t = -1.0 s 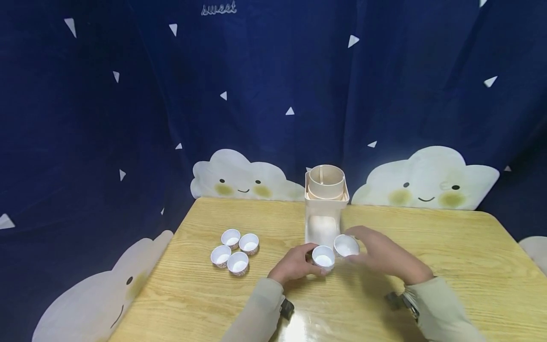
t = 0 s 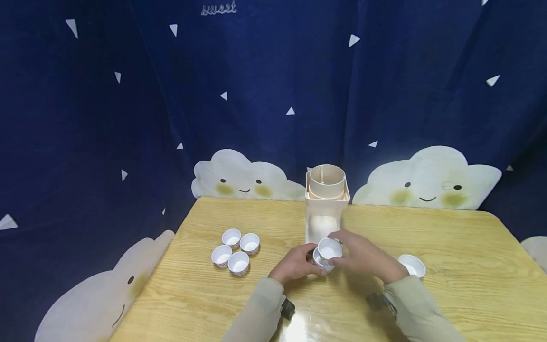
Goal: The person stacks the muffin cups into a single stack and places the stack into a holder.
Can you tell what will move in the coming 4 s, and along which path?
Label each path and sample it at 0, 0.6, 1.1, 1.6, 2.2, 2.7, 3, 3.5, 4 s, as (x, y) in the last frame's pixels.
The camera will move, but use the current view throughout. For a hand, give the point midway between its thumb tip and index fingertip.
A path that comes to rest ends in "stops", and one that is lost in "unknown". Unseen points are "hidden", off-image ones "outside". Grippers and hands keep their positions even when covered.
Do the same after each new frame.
right hand: (332, 248) (330, 251) (330, 251) (334, 250) (361, 251) (383, 251) (395, 250) (417, 252) (420, 256)

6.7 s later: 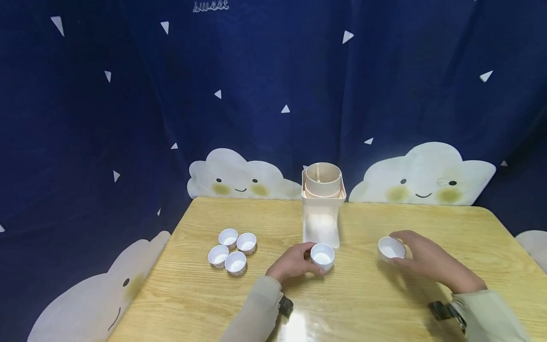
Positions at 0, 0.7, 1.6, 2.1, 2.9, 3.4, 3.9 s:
white muffin cup: (391, 250) (373, 246) (336, 242) (324, 250) (322, 252) stops
right hand: (392, 248) (374, 244) (337, 242) (327, 249) (325, 249) (328, 249) (335, 253)

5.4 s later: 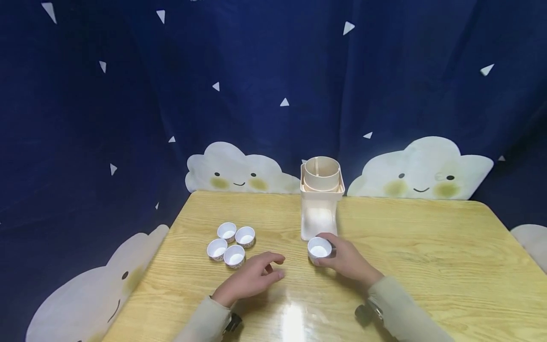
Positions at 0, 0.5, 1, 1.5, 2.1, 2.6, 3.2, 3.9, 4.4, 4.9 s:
white muffin cup: (217, 249) (217, 249) (217, 249) (217, 248) (220, 247) (220, 247) (210, 241) (269, 226) (310, 237) (319, 243)
left hand: (286, 265) (248, 246) (222, 247) (220, 245) (223, 249) (225, 247) (216, 241) (274, 226) (313, 237) (321, 243)

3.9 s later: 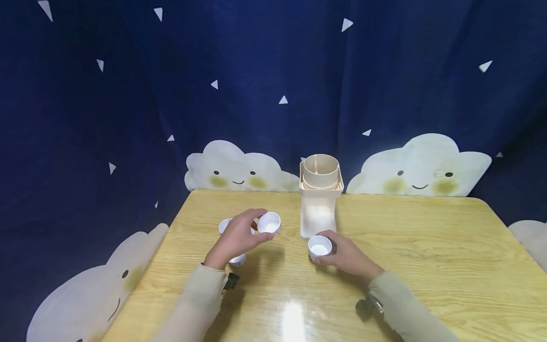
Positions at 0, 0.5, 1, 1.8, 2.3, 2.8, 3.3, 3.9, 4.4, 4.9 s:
white muffin cup: (268, 224) (310, 235) (318, 240) (316, 240) (321, 246) stops
left hand: (273, 224) (313, 235) (321, 241) (319, 241) (317, 241) (307, 243) (280, 246) (251, 246) (241, 249) (241, 252)

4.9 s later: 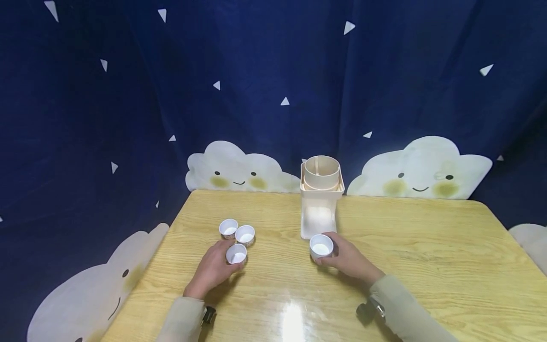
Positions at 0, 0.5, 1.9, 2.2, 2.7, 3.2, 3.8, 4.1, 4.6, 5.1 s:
white muffin cup: (237, 255) (237, 256) (281, 239) (286, 239) (298, 237) (316, 239) (321, 241) (321, 241) (321, 242) (322, 246)
left hand: (241, 253) (242, 256) (286, 237) (291, 238) (303, 236) (320, 238) (326, 241) (325, 242) (323, 240) (312, 237)

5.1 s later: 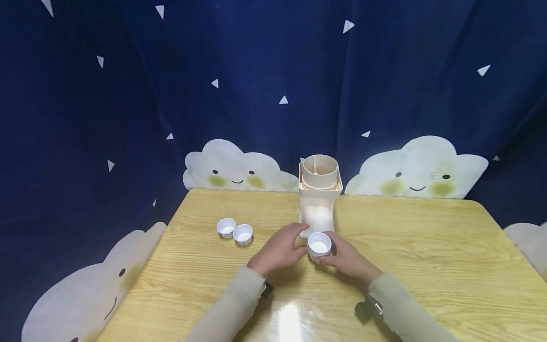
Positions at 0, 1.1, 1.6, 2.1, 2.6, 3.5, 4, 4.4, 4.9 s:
white muffin cup: (227, 227) (227, 227) (227, 227) (227, 227) (226, 227) (222, 225) (221, 221) (230, 218) (249, 217)
left hand: (310, 236) (270, 231) (239, 223) (229, 225) (230, 227) (226, 224) (225, 218) (234, 216) (253, 215)

